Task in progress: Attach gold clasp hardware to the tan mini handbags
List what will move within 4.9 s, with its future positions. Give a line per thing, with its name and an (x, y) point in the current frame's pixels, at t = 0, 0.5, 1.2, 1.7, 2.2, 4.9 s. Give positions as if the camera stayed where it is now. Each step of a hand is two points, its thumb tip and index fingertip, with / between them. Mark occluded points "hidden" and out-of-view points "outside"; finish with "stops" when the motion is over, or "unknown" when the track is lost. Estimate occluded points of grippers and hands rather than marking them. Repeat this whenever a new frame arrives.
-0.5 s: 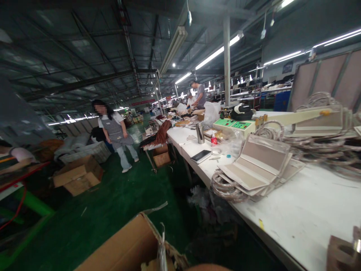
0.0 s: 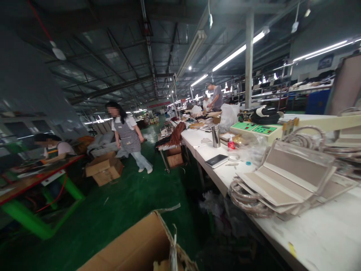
tan handbag panel with wrapped handle: hidden outside outside hidden outside (275, 173)

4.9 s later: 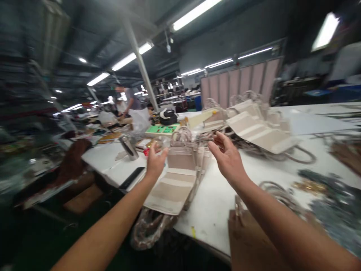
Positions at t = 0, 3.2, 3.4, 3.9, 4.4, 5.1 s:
tan handbag panel with wrapped handle: (265, 245) outside outside outside outside outside
right hand: (214, 145)/(218, 136) outside/(287, 258) (288, 265)/(282, 248) outside/(275, 265) outside/(279, 264) outside/(284, 265)

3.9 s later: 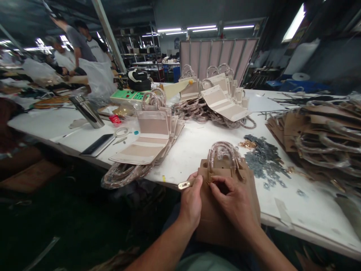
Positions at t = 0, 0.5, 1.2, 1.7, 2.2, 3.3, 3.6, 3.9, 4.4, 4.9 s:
tan handbag panel with wrapped handle: (224, 205) (226, 206) (229, 204) (239, 193) (240, 185) (241, 203) (244, 204) (248, 198) (243, 198) (242, 197)
small gold clasp piece: hidden hidden hidden hidden (278, 155) (244, 185) (250, 180) (256, 176) (257, 174) (253, 173)
left hand: (200, 176)/(203, 173) (207, 178)/(212, 174) (211, 178)/(216, 175) (214, 168)/(209, 165) (213, 172)/(205, 154) (250, 175)/(248, 176) (273, 184)/(268, 171) (260, 168)/(256, 168) (245, 184)/(244, 157) (245, 184)/(245, 157)
right hand: (213, 183)/(211, 181) (216, 182)/(213, 179) (218, 181)/(215, 178) (241, 169)/(241, 171) (279, 156)/(275, 155) (244, 187)/(244, 188) (244, 187)/(239, 180) (257, 178)/(252, 179) (261, 176)/(257, 175) (257, 176)/(254, 175)

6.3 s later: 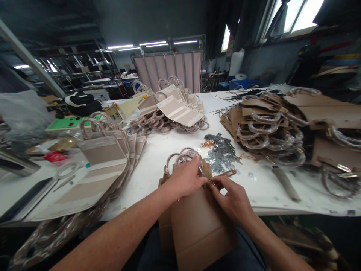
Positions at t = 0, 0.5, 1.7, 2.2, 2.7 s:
tan handbag panel with wrapped handle: (199, 217) (200, 218) (194, 199) stops
small gold clasp piece: (212, 183) (212, 184) (206, 177) stops
left hand: (204, 180)/(202, 164) (203, 179)/(208, 158) (197, 208)/(206, 195) unknown
right hand: (213, 185)/(210, 182) (214, 185)/(210, 184) (210, 156)/(210, 155) (201, 145)/(200, 147) (204, 145)/(204, 144)

